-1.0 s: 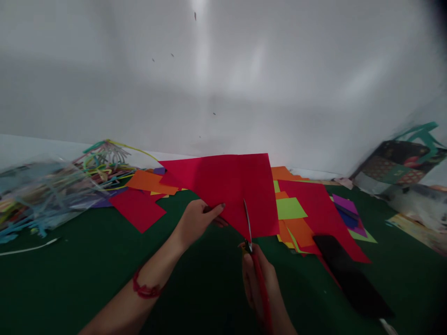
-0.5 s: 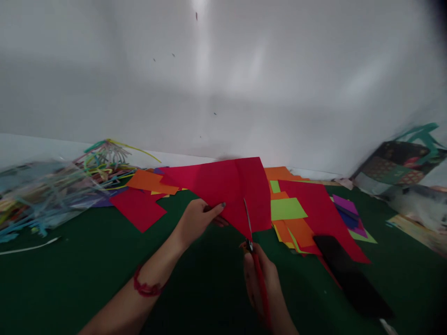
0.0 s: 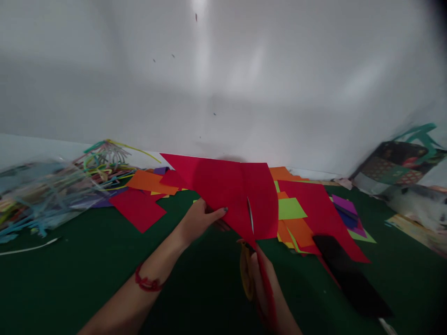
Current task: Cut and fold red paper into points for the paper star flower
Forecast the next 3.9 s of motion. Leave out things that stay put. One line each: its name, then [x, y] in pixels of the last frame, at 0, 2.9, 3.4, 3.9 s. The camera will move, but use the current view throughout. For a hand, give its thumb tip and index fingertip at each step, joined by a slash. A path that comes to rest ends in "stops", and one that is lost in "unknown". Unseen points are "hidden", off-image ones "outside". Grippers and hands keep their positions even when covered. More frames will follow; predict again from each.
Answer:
left hand: [229, 209]/[229, 209] [232, 222]/[233, 226] stops

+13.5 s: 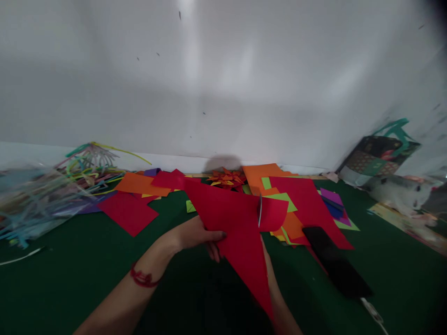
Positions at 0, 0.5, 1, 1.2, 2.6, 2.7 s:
large red paper sheet: [236, 226] [236, 226] [236, 226] [236, 226] [197, 242] [192, 246]
red and yellow scissors: hidden hidden [259, 223] [260, 223] [254, 243] [266, 235]
left hand: [227, 236]/[226, 242] [228, 236]/[226, 245] [228, 236]/[225, 244] [227, 235]/[225, 243] [200, 255]/[199, 256] [193, 258]/[194, 257]

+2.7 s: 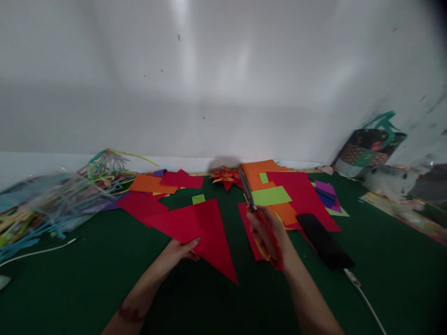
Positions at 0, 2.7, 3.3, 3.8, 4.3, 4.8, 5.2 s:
large red paper sheet: [199, 230] [219, 243] [219, 242] [220, 240] [217, 242] [224, 246] [221, 250]
red and yellow scissors: [254, 212] [278, 221] stops
left hand: [201, 239]/[201, 240] [204, 278]/[205, 276] [203, 267]/[200, 273] [186, 244]/[184, 243] [186, 225]/[183, 213] [231, 242]/[230, 224] [232, 248]/[233, 232]

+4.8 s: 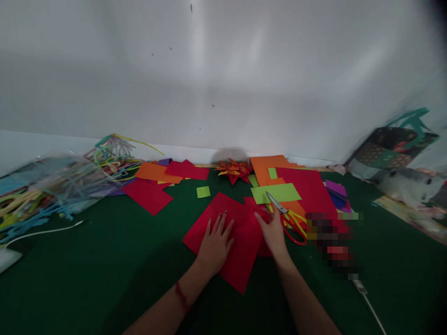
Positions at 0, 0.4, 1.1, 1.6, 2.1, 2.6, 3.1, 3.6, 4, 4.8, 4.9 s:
large red paper sheet: [228, 239] [225, 243] [224, 243] [224, 243] [224, 243] [224, 243] [224, 243] [224, 243] [224, 237] [223, 228] [222, 232]
red rectangular paper strip: [263, 228] [263, 228] [263, 228] [263, 228] [262, 233] [256, 232] [270, 210] [272, 206] stops
left hand: [235, 237]/[235, 218] [236, 242]/[238, 226] [203, 238]/[198, 219] [191, 235]/[189, 217] unknown
right hand: [257, 212]/[264, 203] [223, 228]/[222, 212] [235, 224]/[240, 209] [270, 212]/[271, 208] [256, 215]/[263, 213] [250, 207]/[254, 203] [266, 197]/[267, 187] [258, 202]/[256, 192] [251, 221]/[241, 216] [255, 230]/[238, 220] [255, 231]/[239, 221]

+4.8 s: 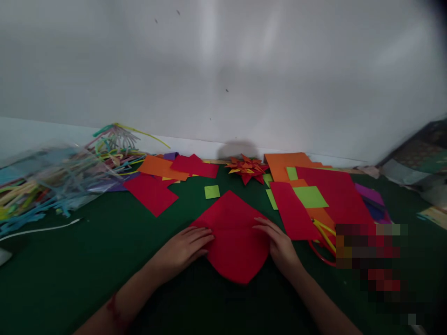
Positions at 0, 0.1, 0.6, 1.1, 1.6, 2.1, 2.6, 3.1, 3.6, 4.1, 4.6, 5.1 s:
large red paper sheet: [234, 236] [234, 241] [229, 224] [226, 223] [227, 227] [229, 226] [223, 230] [223, 229] [227, 231] stops
left hand: [207, 252]/[216, 238] [208, 257]/[217, 239] [206, 253]/[215, 247] [209, 256]/[213, 251] [208, 252]/[214, 236] [209, 252]/[213, 242] [216, 255]/[217, 242] [225, 276]/[229, 249] [226, 281]/[225, 248] [226, 284]/[230, 252] [228, 290]/[232, 254] [231, 291]/[234, 255]
right hand: [274, 243]/[254, 229] [274, 244]/[254, 230] [281, 246]/[261, 231] [247, 255]/[246, 250] [249, 261]/[243, 260] [247, 260]/[242, 258] [245, 250]/[246, 256] stops

